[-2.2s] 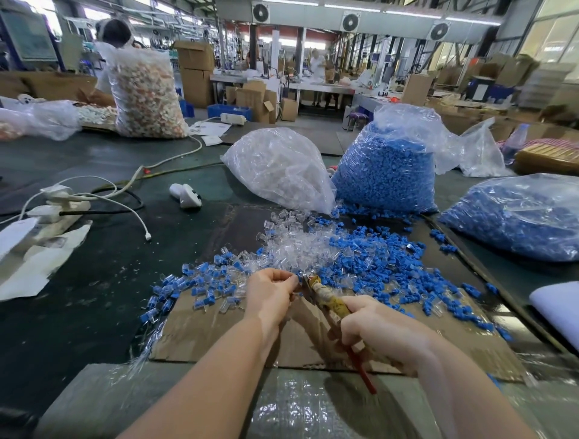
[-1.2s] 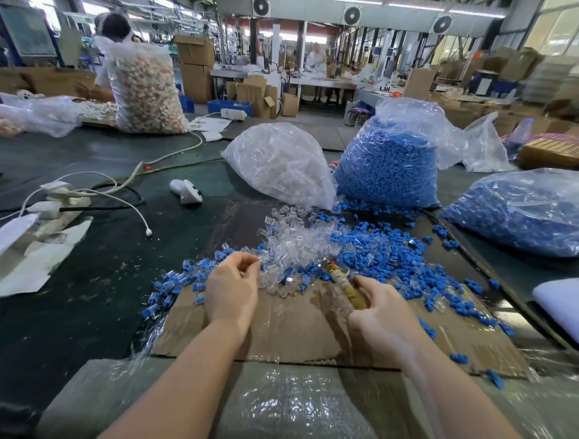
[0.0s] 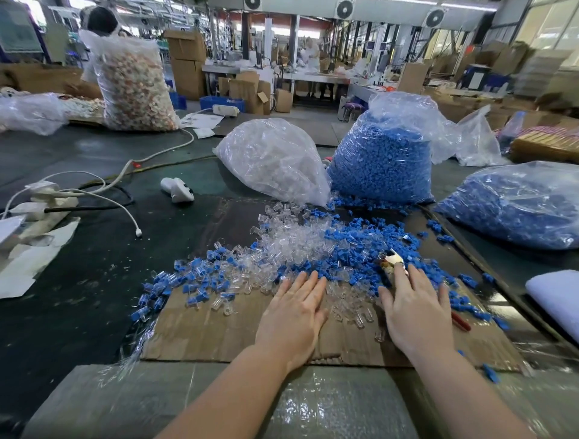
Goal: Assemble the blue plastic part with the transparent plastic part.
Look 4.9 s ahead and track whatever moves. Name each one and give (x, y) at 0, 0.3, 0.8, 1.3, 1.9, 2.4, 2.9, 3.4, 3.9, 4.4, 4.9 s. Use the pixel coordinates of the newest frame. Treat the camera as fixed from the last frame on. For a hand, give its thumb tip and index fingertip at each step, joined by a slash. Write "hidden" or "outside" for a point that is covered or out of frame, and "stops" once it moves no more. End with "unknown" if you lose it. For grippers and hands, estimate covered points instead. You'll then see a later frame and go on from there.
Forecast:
pliers with red and taped yellow handles: (396, 270) (407, 291) stops
small blue plastic part: hidden hidden hidden hidden hidden hidden hidden hidden (349, 293) (336, 293) (321, 293)
left hand: (330, 300)/(326, 266) (328, 300)/(322, 264) (359, 313)/(349, 268) (387, 350)/(383, 342) (384, 327)/(383, 298) (363, 303)/(368, 290) (324, 285)/(326, 262) (310, 297)/(305, 278) (305, 297)/(303, 284) (314, 292)/(317, 292) (312, 292)/(317, 286)
right hand: (380, 281)/(399, 257) (361, 297)/(375, 267) (373, 270)/(386, 248) (381, 262)/(394, 240) (380, 263)/(389, 245) (375, 272)/(381, 256) (384, 287)/(370, 283) (376, 285)/(365, 281) (362, 289)/(350, 285) (340, 287)/(340, 291) (328, 302)/(325, 296)

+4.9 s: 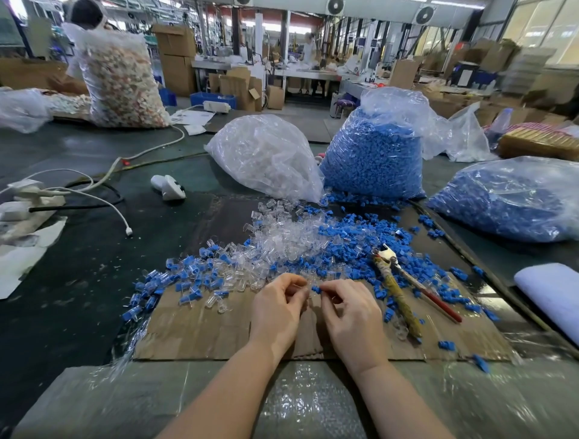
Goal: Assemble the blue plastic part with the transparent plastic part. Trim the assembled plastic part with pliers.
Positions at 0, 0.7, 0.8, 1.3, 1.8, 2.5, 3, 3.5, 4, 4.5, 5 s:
pliers with red and taped yellow handles: (401, 284) (401, 284) (401, 284) (401, 284) (401, 284) (388, 277) (329, 297) (332, 298) (334, 300) (333, 296) (371, 283)
small blue plastic part: (316, 289) (315, 294) (315, 295) (313, 295) (313, 290) (305, 280) (294, 272) (294, 272) (294, 273) (293, 269) hidden
small transparent plastic part: (309, 287) (314, 293) (314, 294) (311, 293) (311, 289) (302, 279) (293, 273) (293, 273) (292, 273) (291, 270) hidden
left hand: (306, 288)/(311, 282) (313, 296)/(319, 291) (312, 295)/(319, 292) (308, 290)/(316, 285) (309, 288)/(311, 284) (302, 283)/(305, 277) (292, 275)/(293, 271) (290, 274)/(291, 271) (289, 275)/(291, 272) (288, 273)/(289, 269) (174, 260)/(181, 256)
right hand: (323, 297)/(319, 291) (316, 303)/(318, 301) (317, 303)/(317, 300) (314, 302)/(308, 285) (322, 293)/(324, 276) (383, 278)/(408, 279) (331, 313)/(342, 317) (346, 322)/(335, 317) (343, 321)/(340, 322) (330, 318)/(317, 281) (359, 286)/(382, 256)

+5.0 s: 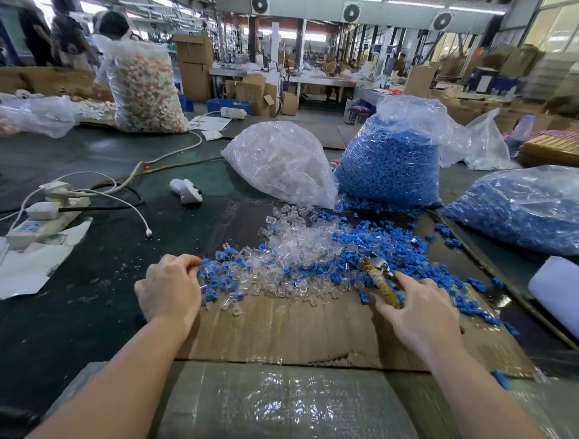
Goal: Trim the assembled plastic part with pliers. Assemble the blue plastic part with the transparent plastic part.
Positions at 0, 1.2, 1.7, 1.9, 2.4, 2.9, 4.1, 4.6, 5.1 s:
pliers with red and taped yellow handles: (387, 291) (400, 304) stops
small blue plastic part: hidden hidden (328, 297) (328, 299) (326, 298) (318, 304) stops
left hand: (192, 261)/(198, 258) (320, 296)/(319, 286) (307, 293)/(313, 276) (308, 298)/(313, 287) (309, 304)/(316, 281) (312, 300)/(320, 296) stops
right hand: (373, 294)/(397, 264) (356, 297)/(359, 301) (333, 300)/(335, 304) (333, 302)/(335, 308) (330, 303)/(335, 308) (320, 305)/(328, 314) (317, 310)/(320, 300) (312, 309)/(319, 303) (309, 310)/(317, 300)

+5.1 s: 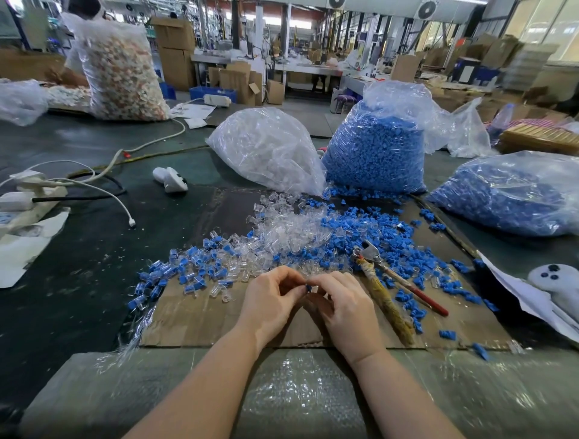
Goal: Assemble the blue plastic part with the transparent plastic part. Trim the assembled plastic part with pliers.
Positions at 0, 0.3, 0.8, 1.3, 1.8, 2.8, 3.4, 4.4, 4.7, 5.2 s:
pliers with red and taped yellow handles: (387, 286) (387, 286) (379, 276) (330, 276) (329, 288) (351, 275) (374, 281) (381, 278) stops
small blue plastic part: (308, 288) (309, 287) (307, 287) (298, 270) (295, 269) (272, 255) hidden hidden hidden hidden
small transparent plastic part: (306, 287) (306, 286) (305, 286) (296, 270) (293, 270) (270, 255) hidden hidden hidden hidden
left hand: (305, 287)/(308, 282) (305, 287)/(307, 284) (305, 288)/(307, 285) (296, 272)/(297, 268) (291, 273)/(293, 271) (269, 257)/(272, 254) (223, 248)/(226, 241) (297, 276)/(297, 254) (295, 279)/(297, 259) (306, 285)/(303, 267)
right hand: (300, 295)/(307, 285) (312, 288)/(318, 275) (370, 280)/(402, 279) (325, 281)/(338, 303) (329, 309)/(324, 305) (339, 291)/(343, 266) (358, 284)/(385, 255) (336, 257)/(320, 242) (335, 256)/(323, 258) (333, 259)/(322, 257)

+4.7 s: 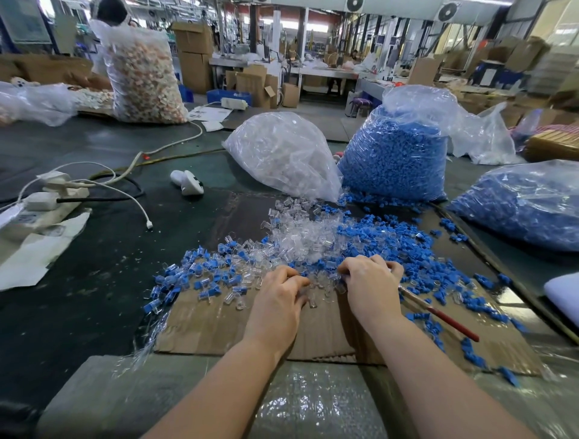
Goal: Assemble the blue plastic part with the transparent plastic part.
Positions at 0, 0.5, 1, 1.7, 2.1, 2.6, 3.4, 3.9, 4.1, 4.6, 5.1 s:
pliers with red and taped yellow handles: (404, 293) (404, 293) (404, 293) (404, 293) (404, 293) (404, 293) (404, 293) (404, 293) (404, 293) (404, 293) (382, 294)
small transparent plastic part: hidden hidden hidden hidden hidden (303, 284) (316, 287) (319, 289) stops
left hand: (310, 288)/(312, 268) (320, 296)/(318, 276) (317, 295)/(317, 279) (312, 288)/(316, 277) (311, 290)/(316, 277) (302, 281)/(308, 283) (315, 287)/(320, 283) (316, 289)/(324, 286) stops
right hand: (351, 266)/(338, 267) (348, 269)/(338, 266) (354, 267)/(344, 260) (440, 288)/(433, 274) (373, 263)/(369, 259) (332, 294)/(325, 286) (324, 293)/(328, 300) (319, 298)/(323, 286) (321, 300)/(320, 286) (322, 299)/(321, 288) (358, 291)/(377, 271)

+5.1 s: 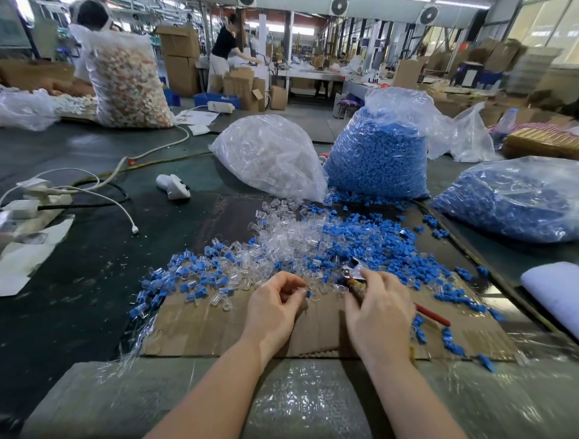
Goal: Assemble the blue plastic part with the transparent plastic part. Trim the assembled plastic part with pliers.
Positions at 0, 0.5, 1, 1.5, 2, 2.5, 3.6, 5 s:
pliers with red and taped yellow handles: (361, 289) (370, 291) (334, 291) (326, 295) (331, 298) (329, 298) (352, 300) (368, 307)
small blue plastic part: (308, 293) (305, 291) (294, 263) (294, 262) (296, 266) (295, 265) hidden hidden
small transparent plastic part: (306, 291) (303, 289) (292, 263) (291, 263) (293, 267) (293, 265) hidden hidden
left hand: (305, 290)/(309, 285) (301, 287)/(305, 283) (291, 263)/(292, 260) (289, 262)/(290, 259) (294, 267)/(293, 264) (289, 264)/(289, 260) (246, 261)/(253, 250) (310, 286)/(310, 278)
right hand: (343, 288)/(360, 268) (365, 291)/(389, 284) (330, 311)/(332, 312) (329, 320)/(327, 313) (331, 311)/(333, 319) (333, 315)/(329, 317) (334, 302)/(366, 268) (388, 276)/(382, 275)

